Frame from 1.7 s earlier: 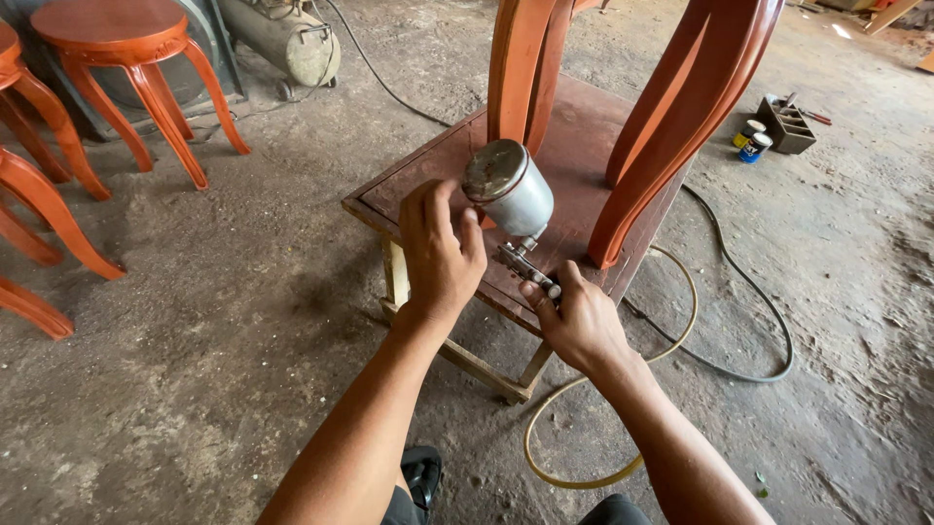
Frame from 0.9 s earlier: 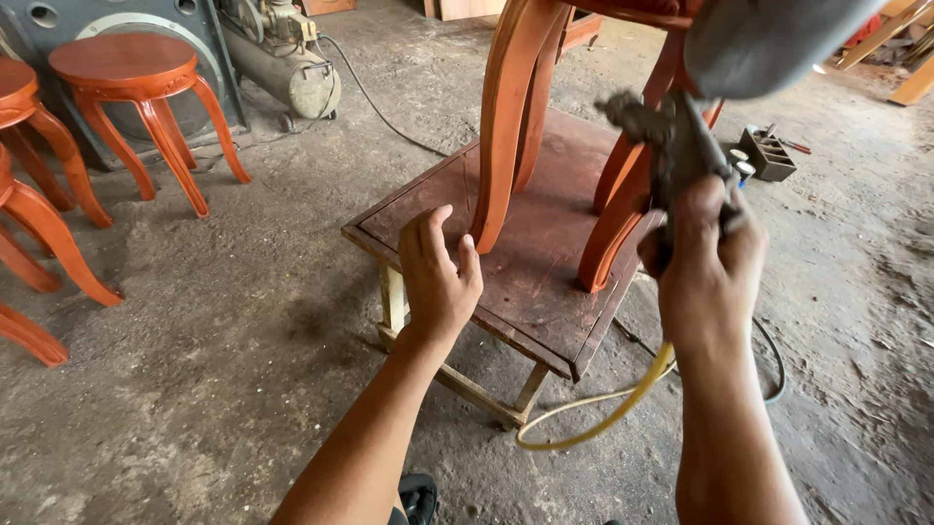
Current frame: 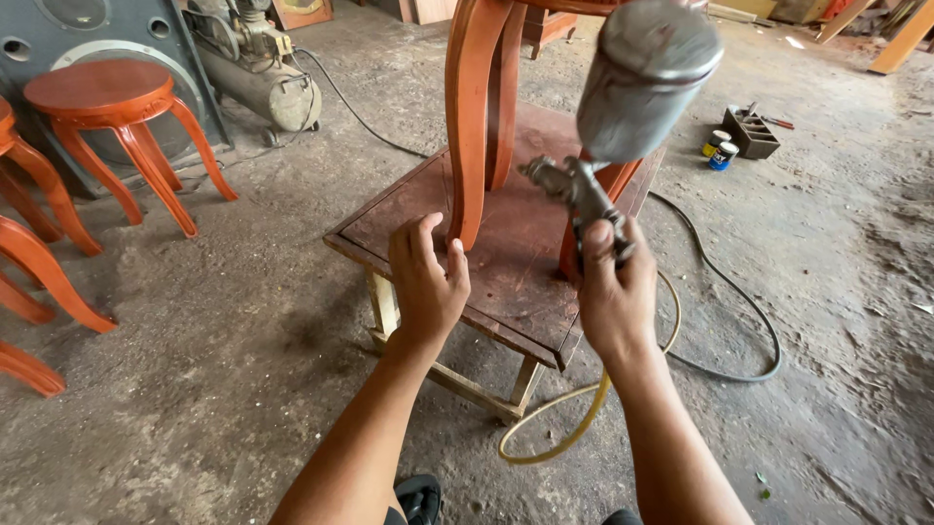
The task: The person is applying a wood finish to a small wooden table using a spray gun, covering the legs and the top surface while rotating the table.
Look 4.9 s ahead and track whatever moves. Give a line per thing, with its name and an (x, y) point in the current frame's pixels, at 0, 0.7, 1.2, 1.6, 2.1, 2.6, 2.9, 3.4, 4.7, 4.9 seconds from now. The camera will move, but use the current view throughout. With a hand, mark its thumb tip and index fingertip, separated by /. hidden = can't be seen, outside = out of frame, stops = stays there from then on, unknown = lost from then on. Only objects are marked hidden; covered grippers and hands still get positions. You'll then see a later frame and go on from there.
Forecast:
metal spray gun with paint cup: (595, 163) (596, 276) (634, 322) (646, 316) (668, 278) (694, 260) (720, 281) (747, 238) outside outside
left hand: (456, 241)/(439, 215) (463, 243)/(450, 221) (484, 250)/(471, 225) (497, 252)/(485, 228) (503, 251)/(491, 225) (506, 244)/(492, 222) (517, 236)/(508, 215) (473, 289)/(468, 301) outside/(468, 26) outside/(507, 46)
right hand: (598, 225)/(589, 250) (587, 336)/(575, 347) (621, 375)/(627, 399) (632, 365)/(642, 394) (662, 330)/(660, 355) (694, 332)/(658, 311) (695, 340)/(677, 328) (734, 249)/(706, 270) unknown

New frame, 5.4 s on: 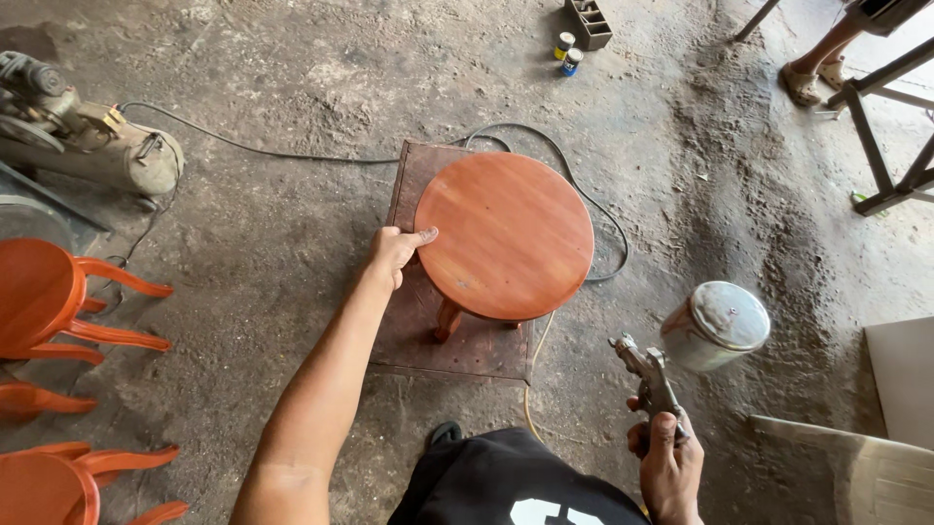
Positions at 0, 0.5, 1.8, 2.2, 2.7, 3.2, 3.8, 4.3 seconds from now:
metal spray gun with paint cup: (668, 357) (668, 336) (637, 299) (678, 248) (668, 261) (672, 265) (681, 291) (677, 328)
left hand: (434, 231)/(428, 233) (395, 255)/(390, 259) (479, 336)/(471, 342) (540, 335)/(517, 312) (510, 343)/(507, 339) (469, 252)/(447, 241) (500, 197)/(474, 165) (479, 347)/(455, 308)
right hand: (669, 411)/(646, 395) (671, 387)/(640, 377) (690, 338)/(651, 334) (720, 287)/(679, 287) (703, 297)/(671, 299) (716, 304)/(676, 307) (714, 335)/(677, 328) (701, 380)/(671, 372)

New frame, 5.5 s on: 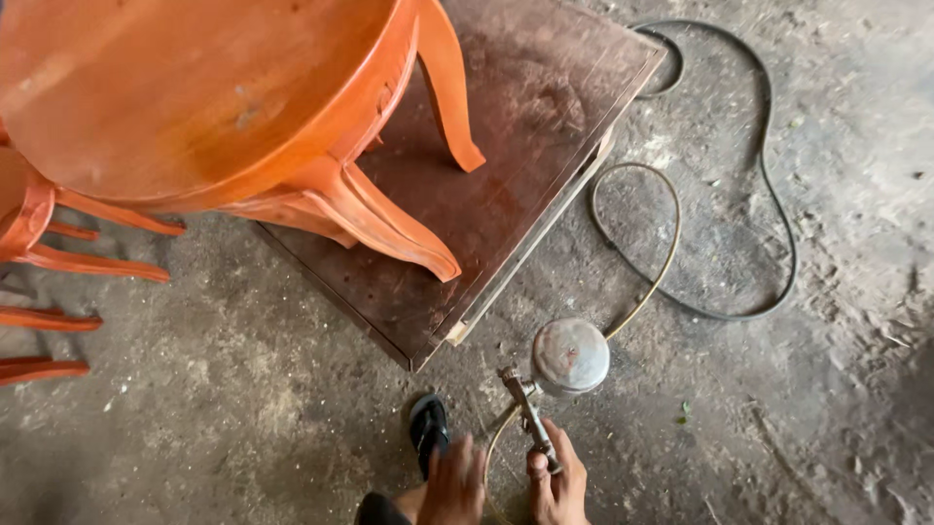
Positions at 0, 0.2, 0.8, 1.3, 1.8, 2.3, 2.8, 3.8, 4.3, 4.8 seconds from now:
metal spray gun with paint cup: (537, 385) (515, 434) (539, 285) (498, 280) (495, 264) (499, 265) (495, 271) (503, 251) (493, 267) (508, 247)
left hand: (483, 472)/(480, 434) (478, 453)/(473, 419) (446, 358)/(430, 345) (435, 347)/(418, 335) (439, 342)/(422, 332) (438, 345)/(420, 334) stops
right hand: (536, 456)/(543, 425) (516, 446)/(522, 423) (534, 335)/(522, 314) (493, 315)/(513, 306) (492, 307)/(512, 300) (495, 309)/(514, 292) (495, 310)/(516, 303) (502, 295)/(522, 281) (489, 302)/(513, 295) (509, 287)/(523, 282)

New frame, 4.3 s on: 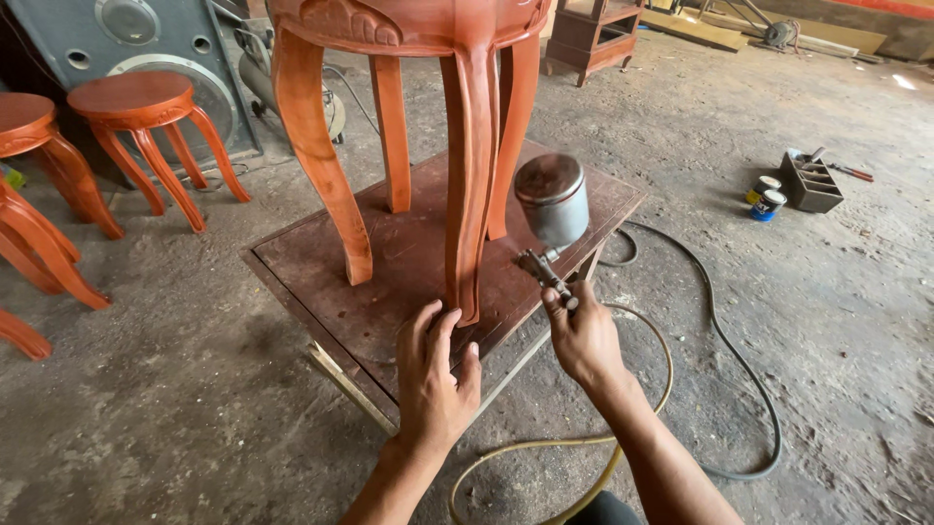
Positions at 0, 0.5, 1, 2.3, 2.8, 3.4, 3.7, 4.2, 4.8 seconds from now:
metal spray gun with paint cup: (550, 248) (606, 155) (601, 149) (621, 138) (639, 141) (597, 247) (553, 321) (521, 368) (512, 345)
left hand: (470, 347)/(454, 310) (471, 348)/(455, 313) (475, 347)/(460, 311) (471, 348)/(455, 311) (462, 343)/(442, 307) (438, 324)/(414, 294) (436, 325)/(411, 296) (429, 323)/(404, 293) (429, 323)/(403, 293)
right hand: (546, 291)/(568, 304) (603, 212)/(609, 234) (595, 204)/(609, 225) (609, 203)/(619, 222) (644, 224)/(620, 191) (615, 346)/(607, 332) (568, 398)/(582, 387) (536, 434)/(559, 422) (521, 419)/(550, 404)

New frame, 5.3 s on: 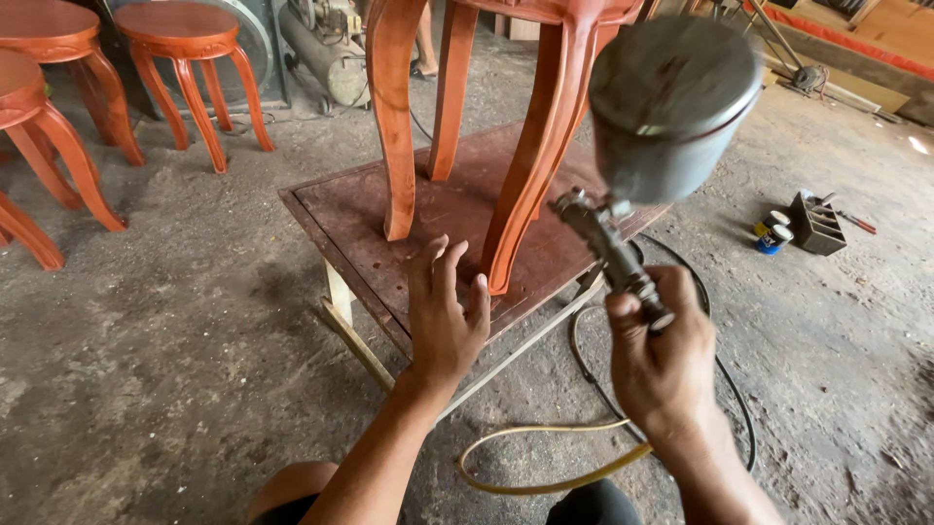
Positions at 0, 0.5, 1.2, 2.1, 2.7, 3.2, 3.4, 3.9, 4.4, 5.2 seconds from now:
metal spray gun with paint cup: (619, 204) (694, 120) (584, 275) (786, 133) (631, 96) (745, 94) (784, 94) (683, 83) (707, 137) (567, 291)
right hand: (620, 297)/(639, 295) (700, 237)/(694, 240) (583, 349)/(603, 348) (763, 240)/(714, 215) (623, 240)/(600, 198) (719, 209)/(690, 187) (754, 182)/(719, 179) (685, 199)/(647, 185) (727, 236)/(695, 239) (572, 354)/(589, 358)

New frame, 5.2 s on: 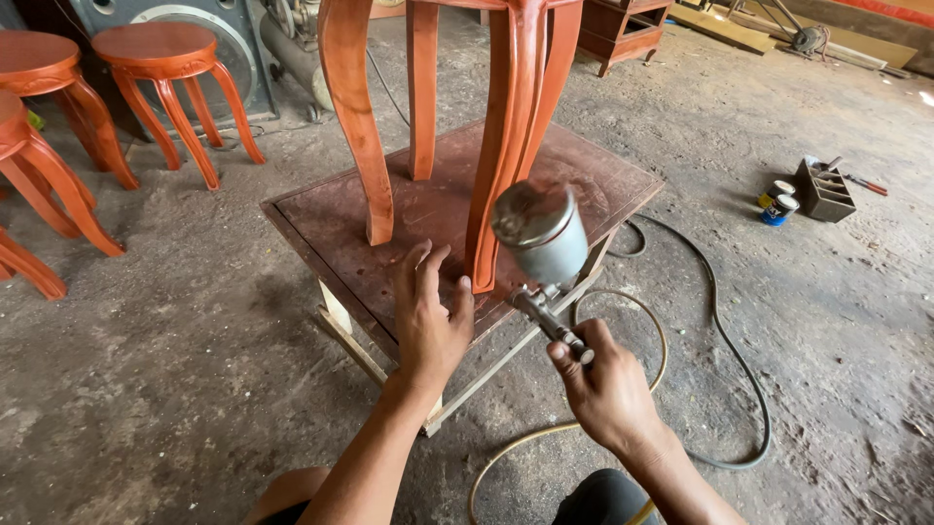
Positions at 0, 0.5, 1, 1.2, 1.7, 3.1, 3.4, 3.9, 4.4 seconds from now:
metal spray gun with paint cup: (544, 284) (594, 217) (691, 76) (631, 124) (567, 222) (658, 139) (601, 128) (456, 199) (441, 254)
left hand: (463, 279)/(442, 248) (460, 277)/(441, 246) (459, 276)/(438, 245) (459, 277)/(439, 246) (460, 278)/(441, 247) (455, 280)/(434, 250) (440, 279)/(416, 249) (397, 273)/(369, 241) (367, 267)/(335, 240)
right hand: (552, 348)/(573, 350) (604, 292)/(626, 297) (690, 208)/(690, 200) (643, 233)/(653, 230) (574, 299)/(599, 295) (666, 246)/(678, 244) (613, 258)/(597, 195) (459, 260)/(494, 259) (448, 299)/(484, 296)

